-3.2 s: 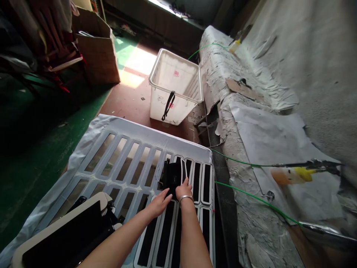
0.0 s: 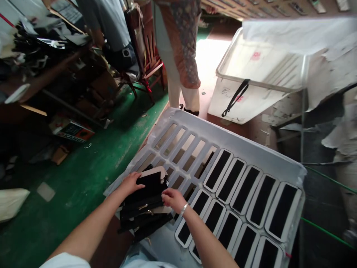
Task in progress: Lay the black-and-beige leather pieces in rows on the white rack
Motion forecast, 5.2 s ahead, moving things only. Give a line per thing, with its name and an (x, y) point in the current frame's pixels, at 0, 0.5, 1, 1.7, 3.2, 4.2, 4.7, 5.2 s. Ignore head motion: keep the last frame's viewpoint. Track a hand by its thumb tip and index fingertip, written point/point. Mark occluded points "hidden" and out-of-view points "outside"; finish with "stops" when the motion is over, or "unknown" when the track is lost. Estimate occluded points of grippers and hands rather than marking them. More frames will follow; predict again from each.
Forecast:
black-and-beige leather piece: (145, 191) (144, 187) (172, 168) (220, 187) (211, 164) (207, 163) (208, 160) (204, 161)
black-and-beige leather piece: hidden hidden hidden (156, 185) (156, 185) (156, 185) (156, 185) (142, 194)
right hand: (163, 196)/(161, 195) (159, 190)/(158, 188) (179, 165)/(175, 164) (231, 174)/(226, 175) unknown

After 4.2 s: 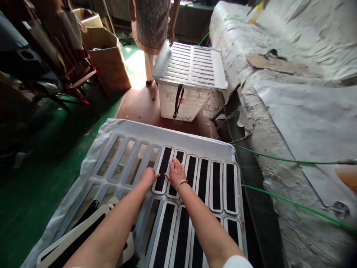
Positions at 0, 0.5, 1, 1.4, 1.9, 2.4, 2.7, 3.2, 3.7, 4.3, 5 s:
black-and-beige leather piece: (163, 170) (162, 167) (155, 172) stops
black-and-beige leather piece: (78, 240) (78, 240) (66, 265) (69, 261) outside outside (16, 266) (147, 201) (150, 177) (147, 162) (148, 164)
left hand: (159, 175)/(155, 177) (144, 175)/(140, 174) (65, 255)/(66, 241) (66, 254)/(68, 242) (61, 255)/(62, 239) outside/(60, 253) outside/(71, 234) (149, 202)/(148, 197) (148, 177)/(149, 179) (150, 167)/(144, 170) (147, 169)/(143, 172)
right hand: (167, 173)/(170, 161) (164, 172)/(169, 155) (157, 192)/(159, 182) (159, 186)/(160, 177) (136, 194)/(139, 184) (96, 238)/(98, 227) outside/(78, 224) (160, 176)/(159, 182) (160, 162)/(158, 168) (157, 154)/(156, 159) (156, 162)/(157, 166)

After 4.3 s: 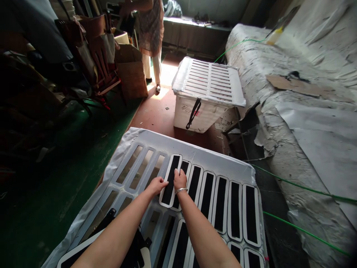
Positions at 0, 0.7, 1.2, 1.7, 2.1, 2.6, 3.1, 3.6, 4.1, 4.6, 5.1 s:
black-and-beige leather piece: (171, 179) (168, 180) (170, 182) (167, 182) (166, 182) (163, 181) (160, 188) stops
black-and-beige leather piece: (81, 255) (81, 255) (81, 255) (81, 255) (81, 255) (85, 256) (90, 257) outside (73, 218) (119, 200) (150, 187)
left hand: (170, 182)/(164, 185) (164, 183)/(160, 186) (165, 184)/(160, 188) (163, 183)/(159, 187) (162, 183)/(158, 187) (162, 185)/(155, 185) (96, 248)/(100, 231) (58, 260)/(68, 255) (85, 222)/(86, 210) (142, 230)/(144, 242) (143, 194)/(147, 195)
right hand: (177, 170)/(175, 175) (174, 177)/(174, 182) (174, 177)/(174, 182) (174, 176)/(174, 183) (174, 170)/(174, 161) (167, 175)/(172, 163) (139, 215)/(140, 204) (123, 229)/(123, 233) (129, 224)/(141, 200) unknown

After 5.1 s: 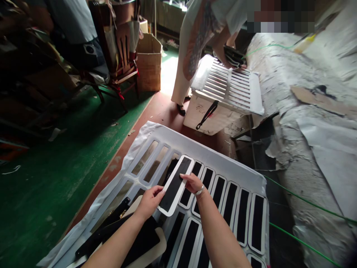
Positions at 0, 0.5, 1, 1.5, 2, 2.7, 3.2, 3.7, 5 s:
black-and-beige leather piece: (176, 185) (176, 181) (173, 171) (169, 172) (168, 171) (169, 171) (167, 172) (167, 172) (164, 174)
black-and-beige leather piece: (137, 240) (137, 240) (137, 240) (137, 240) (137, 240) (137, 240) (137, 240) (137, 240) (123, 254)
left hand: (166, 191)/(167, 191) (176, 180)/(170, 186) (169, 173)/(165, 177) (164, 176)/(160, 181) (163, 175)/(158, 181) (163, 175)/(158, 181) (163, 175)/(157, 176) (157, 185)/(152, 184) (120, 236)/(124, 220)
right hand: (180, 175)/(178, 175) (179, 169)/(179, 170) (180, 162)/(180, 165) (173, 167)/(175, 170) (174, 167)/(176, 172) (178, 163)/(177, 157) (172, 164)/(171, 157) (170, 166)/(174, 154) (160, 194)/(162, 187)

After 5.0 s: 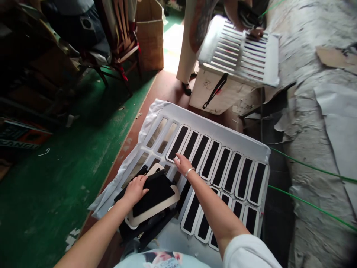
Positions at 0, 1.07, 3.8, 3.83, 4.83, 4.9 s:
black-and-beige leather piece: (152, 197) (194, 190) (168, 135) stops
left hand: (147, 187)/(148, 177) (164, 217)/(175, 215) (165, 138)/(159, 141) (165, 138)/(159, 142) (158, 147)/(154, 147) (156, 148)/(152, 149)
right hand: (175, 159)/(175, 154) (196, 172)/(182, 183) (173, 130)/(176, 136) (173, 130)/(176, 135) (172, 136)/(177, 127) (171, 139)/(176, 131)

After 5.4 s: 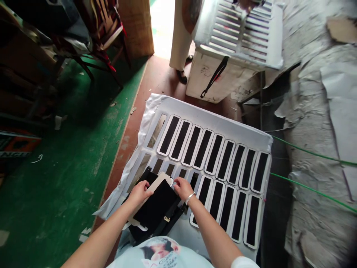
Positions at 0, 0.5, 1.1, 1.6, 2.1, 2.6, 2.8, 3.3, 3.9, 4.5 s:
black-and-beige leather piece: (155, 205) (165, 188) (163, 149) (162, 130) (160, 129) stops
left hand: (151, 193)/(149, 188) (170, 207)/(171, 204) (129, 140)/(129, 138) (156, 129)/(159, 135) (155, 131)/(151, 134) (152, 132)/(149, 136) stops
right hand: (176, 185)/(174, 182) (170, 184)/(169, 175) (176, 128)/(177, 131) (170, 114)/(169, 115) (167, 113)/(166, 116) (164, 118)/(166, 121) (165, 119)/(167, 121) (163, 119)/(166, 121) (166, 114)/(169, 118) (167, 114)/(170, 113)

